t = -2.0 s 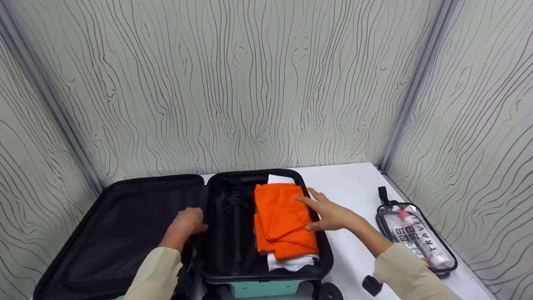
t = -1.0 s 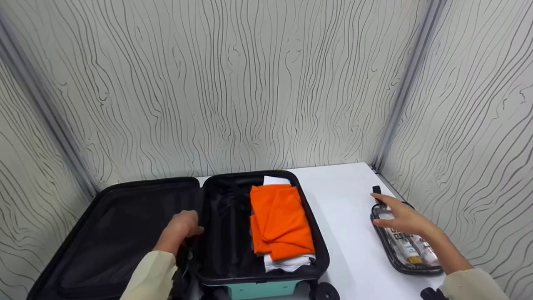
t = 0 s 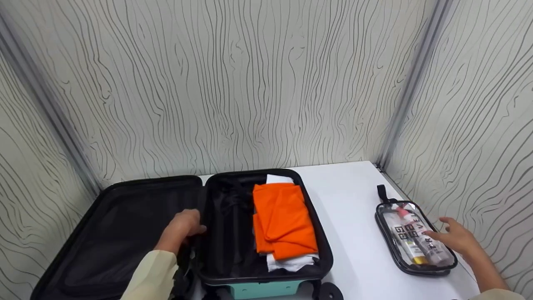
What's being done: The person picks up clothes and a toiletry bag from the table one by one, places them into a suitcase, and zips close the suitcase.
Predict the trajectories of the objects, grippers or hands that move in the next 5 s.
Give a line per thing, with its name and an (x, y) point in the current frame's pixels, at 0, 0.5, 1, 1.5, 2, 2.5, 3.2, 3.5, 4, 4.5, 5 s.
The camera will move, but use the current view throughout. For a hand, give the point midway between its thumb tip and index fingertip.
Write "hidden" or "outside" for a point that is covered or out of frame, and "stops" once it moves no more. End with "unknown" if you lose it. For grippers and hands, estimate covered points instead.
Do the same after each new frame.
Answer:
clear toiletry bag with black trim: (416, 237) (417, 237) (419, 237) (415, 236) (413, 233) (403, 222) (395, 218) (389, 216) (379, 211) (367, 207) (351, 204)

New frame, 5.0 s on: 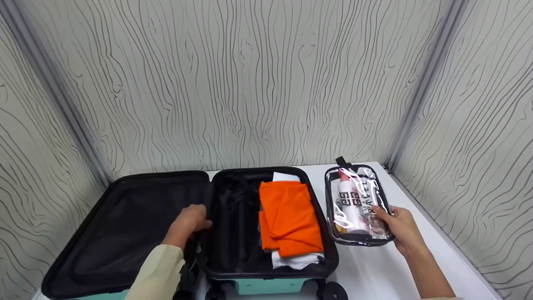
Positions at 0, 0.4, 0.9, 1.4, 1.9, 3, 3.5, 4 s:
clear toiletry bag with black trim: (358, 204) (344, 202) (320, 200) (299, 201) (277, 199) (236, 216) (237, 223) (238, 224)
right hand: (378, 215) (364, 214) (340, 211) (318, 211) (296, 209) (253, 225) (255, 230) (263, 227)

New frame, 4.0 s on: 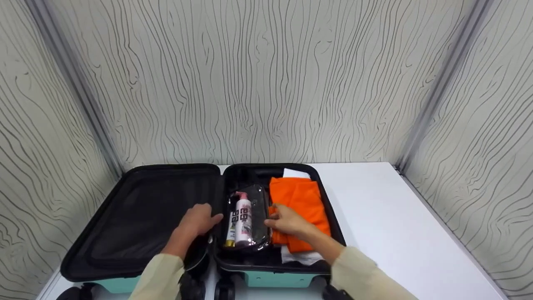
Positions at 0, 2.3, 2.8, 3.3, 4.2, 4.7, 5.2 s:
clear toiletry bag with black trim: (248, 218) (270, 222) stops
mint green suitcase: (217, 227) hidden hidden (214, 216) (218, 208) (223, 204) (231, 202)
right hand: (273, 222) (341, 232) stops

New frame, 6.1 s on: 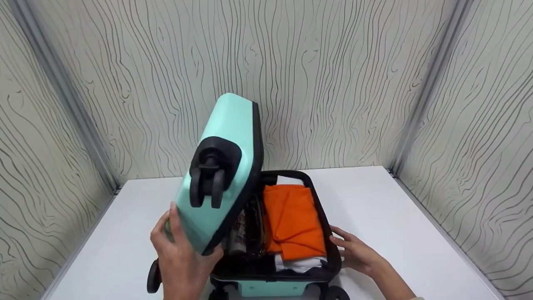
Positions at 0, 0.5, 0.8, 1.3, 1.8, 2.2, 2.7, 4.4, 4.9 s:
mint green suitcase: (242, 208) (250, 208) (253, 208) (258, 212) (262, 215) (265, 218) stops
left hand: (204, 232) (221, 235) (231, 237) (249, 244) (257, 250) (269, 256) (277, 262) (215, 261) unknown
right hand: (336, 239) (336, 239) (336, 239) (336, 240) (337, 240) (336, 242) (332, 236) (325, 224) (326, 221)

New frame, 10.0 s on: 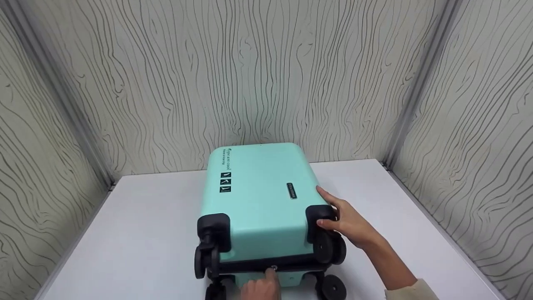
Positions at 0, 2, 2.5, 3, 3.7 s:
right hand: (323, 211) (338, 213) (329, 227) (318, 249) unknown

